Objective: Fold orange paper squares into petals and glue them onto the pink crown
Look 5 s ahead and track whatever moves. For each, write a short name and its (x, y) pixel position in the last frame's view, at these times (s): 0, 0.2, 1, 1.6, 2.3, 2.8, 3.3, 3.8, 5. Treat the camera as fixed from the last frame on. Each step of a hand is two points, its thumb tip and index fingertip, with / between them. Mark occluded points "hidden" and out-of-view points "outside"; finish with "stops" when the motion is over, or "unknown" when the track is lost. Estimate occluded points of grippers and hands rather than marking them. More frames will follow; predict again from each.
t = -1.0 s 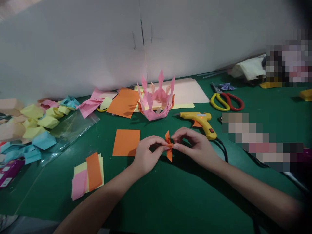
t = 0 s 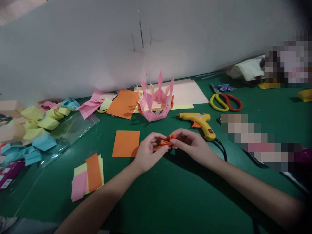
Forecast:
left hand: (170, 148)/(167, 141) (168, 145)/(167, 142) (172, 151)/(162, 144) (171, 150)/(161, 135) (167, 149)/(158, 132) (167, 148)/(160, 134) (168, 144)/(155, 132) (168, 149)/(159, 134) (167, 145)/(163, 142)
right hand: (171, 141)/(171, 140) (171, 143)/(169, 141) (169, 155)/(170, 150) (169, 148)/(171, 140) (168, 147)/(169, 137) (173, 148)/(163, 133) (167, 148)/(167, 126) (168, 148)/(167, 128) (168, 144)/(174, 132)

